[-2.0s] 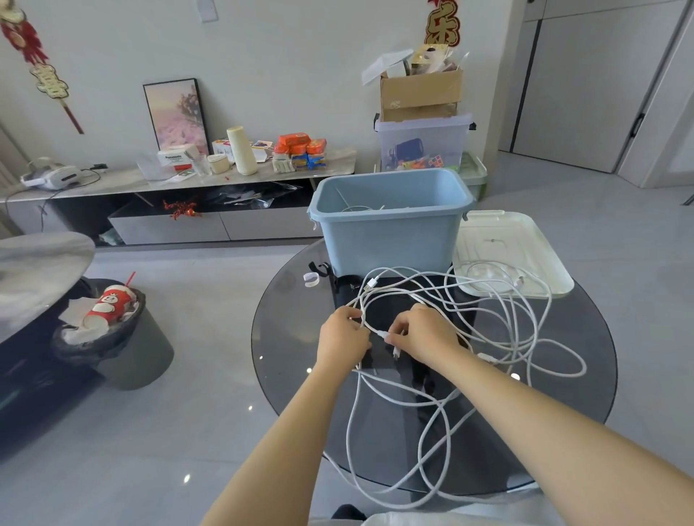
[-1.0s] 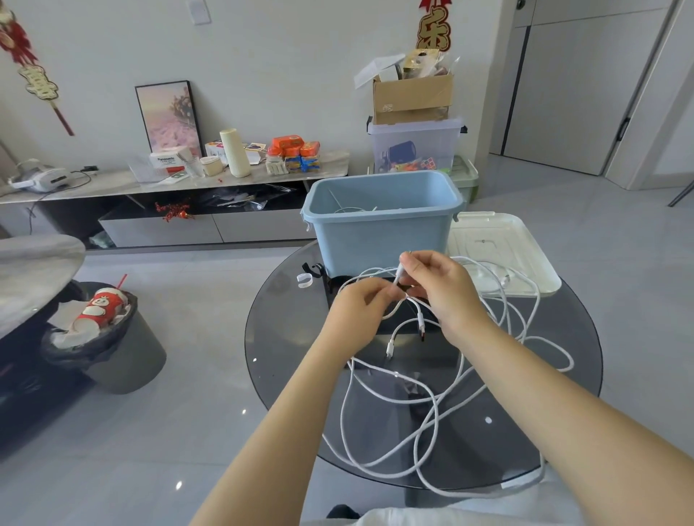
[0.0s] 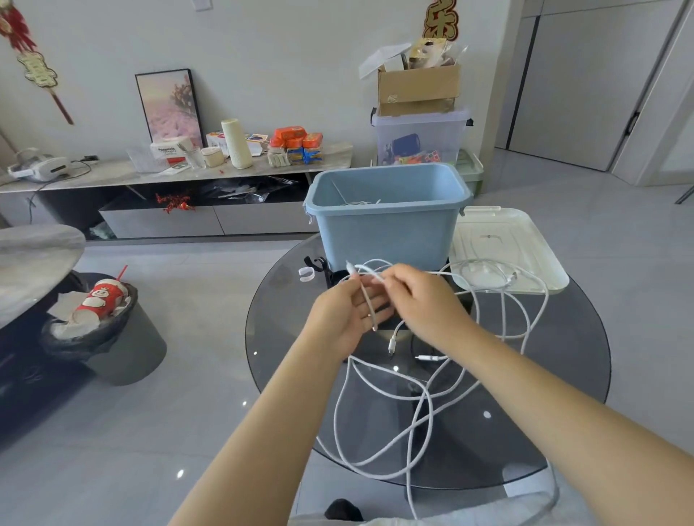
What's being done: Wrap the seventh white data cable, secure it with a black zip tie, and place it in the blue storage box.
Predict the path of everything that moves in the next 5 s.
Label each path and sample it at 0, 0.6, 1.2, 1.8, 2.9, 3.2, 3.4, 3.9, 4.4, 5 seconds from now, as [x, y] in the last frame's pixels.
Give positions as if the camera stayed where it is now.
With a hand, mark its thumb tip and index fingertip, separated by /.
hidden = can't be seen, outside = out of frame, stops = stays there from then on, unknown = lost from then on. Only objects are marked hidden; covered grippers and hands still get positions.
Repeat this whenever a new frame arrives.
white data cable: [371, 298] [369, 308] [376, 300] [356, 286] [318, 270] [297, 273] [290, 279] [342, 295] [349, 281] [298, 280]
left hand: [361, 274]/[378, 282] [306, 263]/[306, 265] [342, 280]/[350, 295] [330, 263]/[335, 265] [289, 262]/[279, 261] [271, 270]/[257, 267] [257, 276]/[249, 271] [318, 266]/[333, 279] [342, 269]/[353, 268] [274, 268]/[275, 266]
right hand: [386, 275]/[374, 282] [421, 292]/[454, 305] [413, 261]/[414, 280] [365, 311]/[381, 322] [334, 310]/[341, 320] [373, 294]/[370, 307] [400, 278]/[401, 303] [405, 268]/[398, 271] [356, 291]/[350, 286] [409, 300]/[435, 323]

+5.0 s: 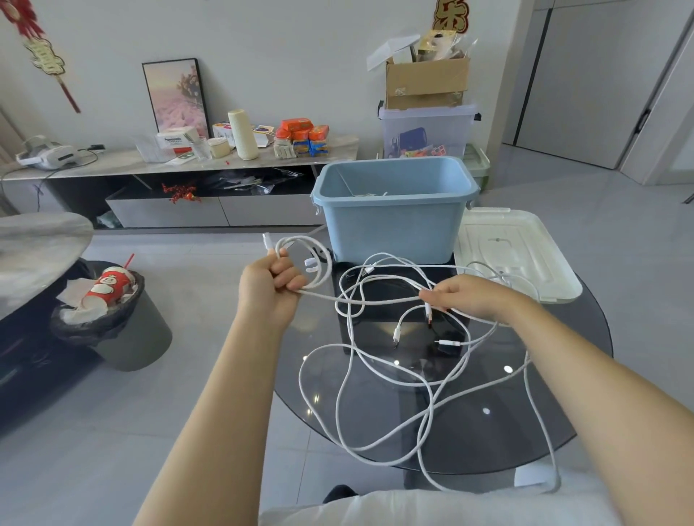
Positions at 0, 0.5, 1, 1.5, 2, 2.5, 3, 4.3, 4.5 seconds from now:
white data cable: [306, 269] [360, 279] [354, 270] [298, 269] [347, 288] [368, 267] [315, 267] [313, 292] [324, 293]
left hand: [282, 257]/[284, 254] [347, 263]/[363, 274] [331, 259]/[334, 259] [274, 253]/[279, 250] [338, 268]/[342, 279] [348, 261]/[359, 258] [297, 262]/[297, 256] [292, 271]/[298, 275] [305, 271]/[311, 275]
right hand: [415, 291]/[440, 314] [385, 249]/[365, 258] [353, 301]/[374, 302] [414, 283]/[444, 306] [428, 251]/[411, 253] [366, 296]/[375, 322] [409, 301]/[427, 321] [465, 239]/[462, 244] [448, 261]/[442, 267]

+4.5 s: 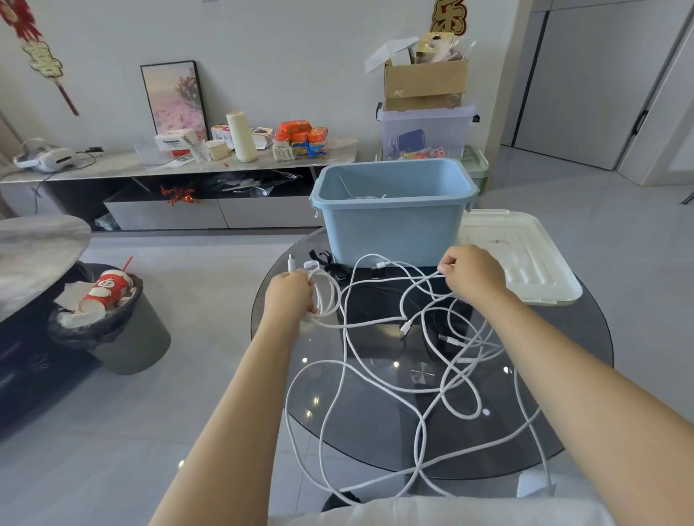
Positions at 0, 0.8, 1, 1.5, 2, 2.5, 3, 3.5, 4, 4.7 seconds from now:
white data cable: [323, 296] [318, 262] [325, 260] [305, 265] [355, 280] [341, 273] [341, 286] [372, 293] [366, 274] [349, 294]
left hand: [304, 274]/[310, 279] [294, 254]/[300, 255] [296, 244]/[308, 250] [279, 241]/[285, 254] [337, 256]/[351, 277] [323, 265]/[319, 253] [317, 260]/[326, 267] [369, 275]/[372, 296] [345, 260]/[360, 262] [331, 255]/[335, 269]
right hand: [448, 263]/[442, 270] [362, 289]/[357, 315] [350, 314]/[368, 353] [419, 262]/[434, 271] [373, 244]/[363, 250] [345, 289]/[349, 289] [413, 317]/[444, 325] [409, 262]/[400, 269] [357, 291]/[386, 305] [409, 331]/[428, 339]

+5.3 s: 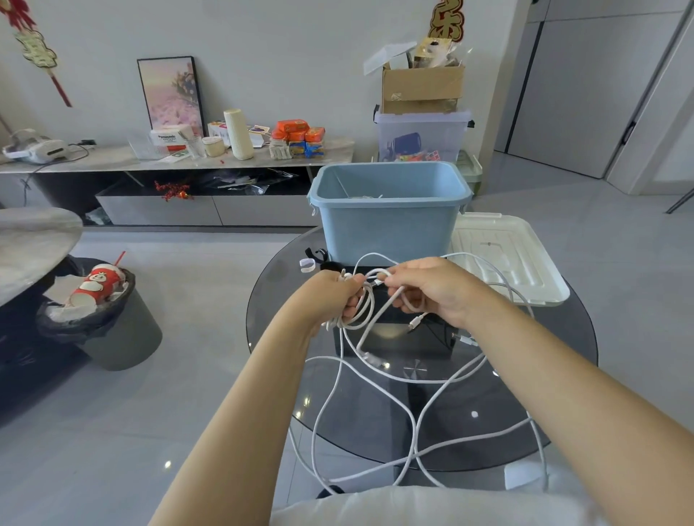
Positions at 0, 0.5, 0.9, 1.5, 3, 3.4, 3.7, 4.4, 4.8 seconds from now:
white data cable: [360, 300] [350, 286] [327, 265] [355, 291] [367, 292] [376, 289] [381, 286] [373, 325] [386, 299]
left hand: [360, 274]/[361, 296] [334, 256]/[348, 262] [302, 245]/[311, 249] [351, 267]/[361, 286] [355, 238]/[344, 239] [382, 258]/[371, 249] [362, 255]/[385, 264] [372, 256]/[367, 260] [399, 287]/[405, 300]
right hand: [382, 282]/[380, 282] [374, 304]/[347, 267] [396, 294]/[415, 320] [379, 260]/[363, 265] [378, 269]/[361, 282] [404, 248]/[386, 266] [408, 245]/[396, 260] [361, 276]/[351, 285] [390, 253]/[381, 263]

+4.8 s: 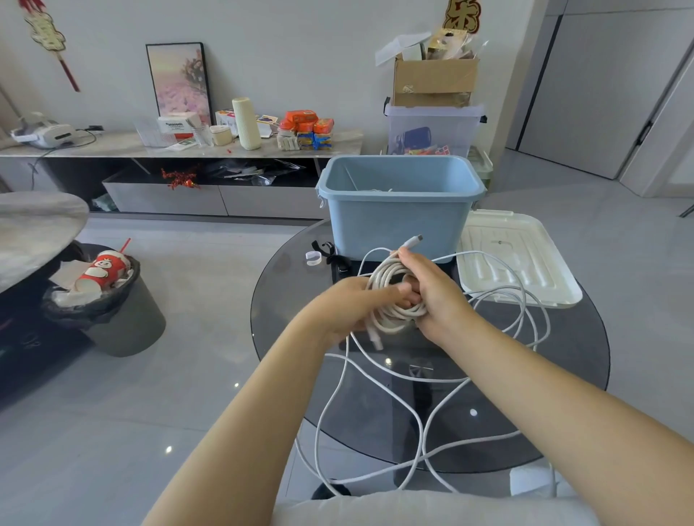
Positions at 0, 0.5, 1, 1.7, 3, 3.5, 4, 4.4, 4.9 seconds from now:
white data cable: [395, 295] [385, 291] [366, 293] [320, 282] [361, 291] [390, 309] [413, 321] [412, 318] [417, 306]
black cable tie: [329, 248] [329, 248] [329, 248] [329, 248] [392, 251] [437, 269] [413, 280] [416, 285] [422, 285]
left hand: [409, 284]/[414, 297] [384, 269]/[377, 286] [365, 267]/[363, 284] [305, 261]/[306, 285] [346, 263]/[340, 290] [382, 277]/[380, 302] [415, 281]/[405, 307] [415, 304]/[416, 290] [418, 293]/[417, 265]
right hand: [400, 248]/[391, 258] [409, 244]/[418, 212] [370, 269]/[372, 280] [329, 248]/[320, 267] [402, 264]/[391, 250] [425, 250]/[425, 239] [406, 255]/[410, 249] [408, 258]/[401, 248] [415, 267]/[402, 264]

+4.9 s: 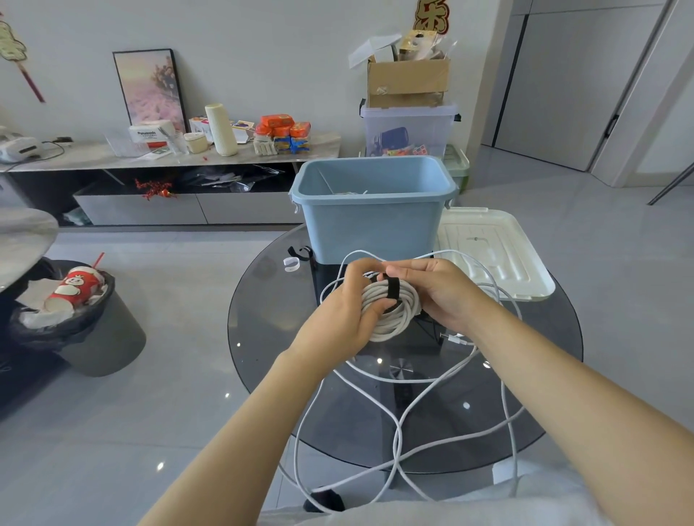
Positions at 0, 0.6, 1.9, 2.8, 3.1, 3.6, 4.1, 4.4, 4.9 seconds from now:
white data cable: [390, 308] [367, 289] [380, 312] [377, 310] [379, 310] [375, 307] [374, 306] [369, 306] [357, 280]
black cable tie: [394, 287] [361, 267] [379, 277] [382, 275] [384, 272] [383, 269] [379, 272] [375, 278] [347, 254]
left hand: [390, 296]/[388, 268] [359, 272]/[362, 254] [370, 281]/[378, 276] [374, 279]/[388, 273] [376, 277]/[386, 277] [383, 282]/[383, 271] [383, 282]/[371, 255] [377, 290]/[366, 250] [354, 261]/[351, 243]
right hand: [387, 269]/[375, 267] [376, 276]/[369, 253] [372, 274]/[377, 271] [384, 265]/[385, 264] [383, 262]/[386, 261] [380, 261]/[385, 262] [376, 271]/[381, 272] [372, 274]/[381, 259] [382, 262]/[364, 255]

